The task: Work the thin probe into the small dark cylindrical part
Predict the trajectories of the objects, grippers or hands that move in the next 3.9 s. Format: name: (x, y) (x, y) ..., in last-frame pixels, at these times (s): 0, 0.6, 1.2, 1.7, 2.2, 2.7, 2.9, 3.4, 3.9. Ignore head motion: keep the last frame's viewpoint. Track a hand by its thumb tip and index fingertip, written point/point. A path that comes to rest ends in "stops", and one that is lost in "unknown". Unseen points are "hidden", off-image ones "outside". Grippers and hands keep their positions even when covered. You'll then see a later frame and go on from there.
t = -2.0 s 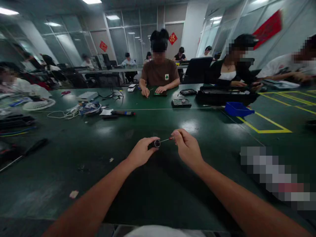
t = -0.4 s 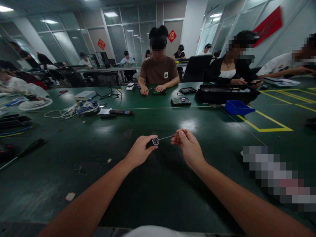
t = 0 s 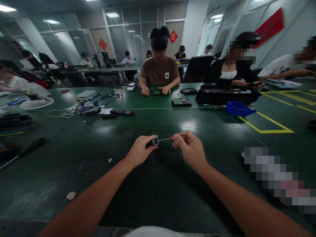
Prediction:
right hand: (174, 135)/(175, 139) (175, 137)/(172, 134) (180, 130)/(177, 133) (182, 130)/(178, 133) (176, 134)/(174, 136) (184, 132)/(179, 134) (180, 135)/(176, 136) stops

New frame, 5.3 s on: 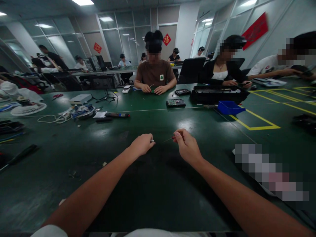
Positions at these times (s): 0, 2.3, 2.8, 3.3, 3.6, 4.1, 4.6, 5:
small dark cylindrical part with silver rim: (151, 141) hidden hidden (57, 152) (132, 136) (150, 143) stops
right hand: (176, 133)/(174, 135) (174, 133)/(171, 136) (174, 133)/(171, 136) (173, 134)/(171, 137) (172, 135)/(170, 138) (176, 135)/(173, 135) (172, 138)/(169, 137) (169, 138)/(170, 142)

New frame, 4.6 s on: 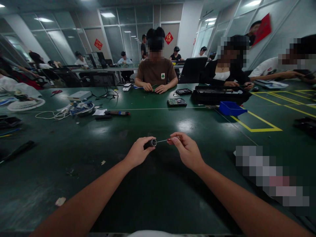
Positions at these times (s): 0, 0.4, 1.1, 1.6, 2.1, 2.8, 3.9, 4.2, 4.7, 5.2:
right hand: (172, 138)/(170, 136) (170, 138)/(171, 142) (170, 140)/(167, 137) (173, 136)/(169, 141) (177, 131)/(174, 136) (178, 134)/(174, 136) (179, 132)/(176, 134) (177, 135)/(174, 136) stops

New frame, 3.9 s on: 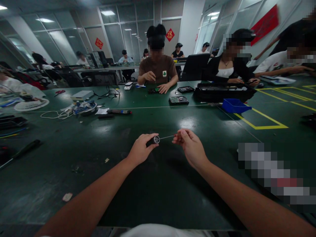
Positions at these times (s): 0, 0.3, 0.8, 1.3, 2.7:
right hand: (181, 130)/(178, 132) (179, 133)/(176, 134) (178, 137)/(175, 136) (180, 135)/(177, 135) (179, 135)/(177, 135)

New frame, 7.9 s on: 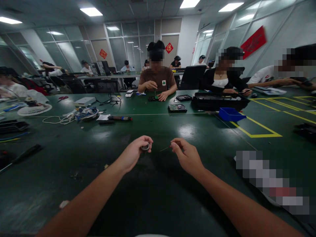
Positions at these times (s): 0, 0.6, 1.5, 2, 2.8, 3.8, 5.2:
small dark cylindrical part with silver rim: (145, 146) (151, 148) (152, 150) (153, 149) (154, 151) (153, 148) (155, 150)
left hand: (148, 144)/(152, 143) (154, 153)/(155, 142) (155, 154)/(158, 145) (155, 154)/(158, 144) (156, 156)/(160, 146) (155, 153)/(158, 143) (157, 155)/(159, 145)
right hand: (173, 143)/(170, 145) (180, 143)/(176, 141) (174, 142)/(173, 145) (175, 140)/(173, 145) (175, 143)/(173, 144) (176, 139)/(173, 142) (177, 142)/(173, 142)

